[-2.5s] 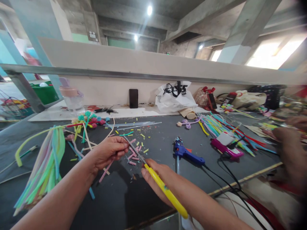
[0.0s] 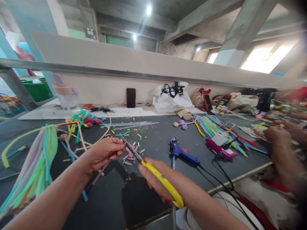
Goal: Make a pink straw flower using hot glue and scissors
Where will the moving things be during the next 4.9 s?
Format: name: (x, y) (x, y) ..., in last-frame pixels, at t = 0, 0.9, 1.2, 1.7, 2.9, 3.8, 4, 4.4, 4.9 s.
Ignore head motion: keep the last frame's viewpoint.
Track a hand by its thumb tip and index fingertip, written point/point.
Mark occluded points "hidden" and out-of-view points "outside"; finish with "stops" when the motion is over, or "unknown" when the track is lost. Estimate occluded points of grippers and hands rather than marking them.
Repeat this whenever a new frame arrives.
short pink pipe cleaner: (106, 165) (107, 163) (106, 162) (107, 162) (108, 160) (117, 151) (117, 151) (119, 150) (120, 148)

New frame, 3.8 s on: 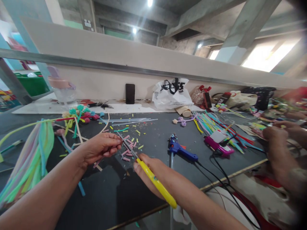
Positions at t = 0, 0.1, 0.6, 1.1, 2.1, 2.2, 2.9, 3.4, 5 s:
yellow and red scissors: (141, 164) (142, 164) (142, 168) hidden (146, 161) (146, 161) (146, 163) (144, 167) (138, 171)
short pink pipe cleaner: (115, 146) (115, 147) (118, 146) (119, 144) (121, 141) stops
right hand: (135, 164)/(136, 168) (135, 165)/(136, 167) (138, 172)/(138, 168) unknown

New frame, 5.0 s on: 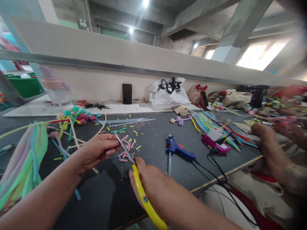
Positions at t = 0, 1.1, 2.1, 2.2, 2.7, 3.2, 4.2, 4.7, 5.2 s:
yellow and red scissors: (136, 172) (141, 163) (146, 162) (146, 162) (138, 171) (137, 173) (144, 161) stops
right hand: (134, 178)/(134, 172) (134, 162)/(135, 174) (138, 160)/(139, 172) (138, 161)/(139, 171) (135, 178)/(135, 172) (140, 181)/(137, 174) (137, 160)/(138, 173) (138, 161)/(139, 172) (137, 161)/(142, 175)

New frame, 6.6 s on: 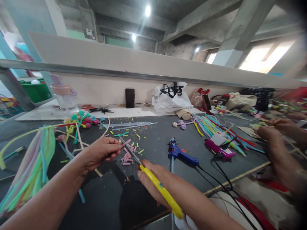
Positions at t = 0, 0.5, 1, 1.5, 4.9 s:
yellow and red scissors: (145, 171) (144, 171) (145, 166) (151, 157) (134, 132)
left hand: (126, 146)/(121, 150) (125, 147)/(120, 151) (126, 147)/(120, 152) (120, 147)/(123, 144) outside
right hand: (140, 173)/(140, 177) (140, 178)/(139, 176) (139, 167)/(142, 180) (143, 153)/(139, 167) (23, 202)/(22, 186)

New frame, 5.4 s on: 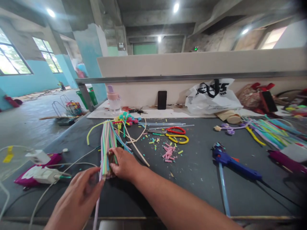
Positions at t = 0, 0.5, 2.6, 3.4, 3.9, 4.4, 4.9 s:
lilac pipe cleaner: (96, 192) (88, 201) hidden hidden hidden hidden hidden
long pink pipe cleaner: hidden hidden (150, 68) (183, 113) (169, 128) (165, 131) (165, 132)
right hand: (111, 165)/(108, 153) (114, 164)/(107, 157) (181, 137)/(177, 133) (193, 147)/(191, 151) (185, 158)/(181, 164) (187, 159)/(189, 165) (202, 148)/(199, 149)

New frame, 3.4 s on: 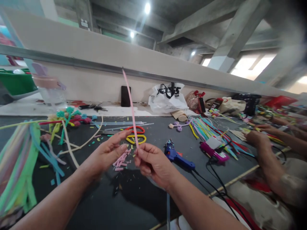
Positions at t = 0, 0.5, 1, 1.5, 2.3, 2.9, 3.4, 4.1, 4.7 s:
long pink pipe cleaner: (132, 109) (115, 128) (110, 132) (109, 134) (84, 155) (92, 145) (102, 140) (100, 134) (102, 135)
left hand: (129, 147)/(131, 135) (125, 143)/(127, 144) (121, 140)/(124, 140) (126, 147)/(128, 144) (138, 156)/(141, 152) (138, 157)/(141, 153) (137, 156)/(141, 154) (130, 146)/(132, 144) (127, 146)/(131, 143)
right hand: (138, 150)/(138, 154) (129, 164)/(124, 173) (132, 165)/(134, 171) (148, 149)/(146, 150) (143, 147)/(139, 149) (142, 148)/(139, 152) (141, 146)/(140, 145) (134, 161)/(136, 170) (135, 161)/(136, 169)

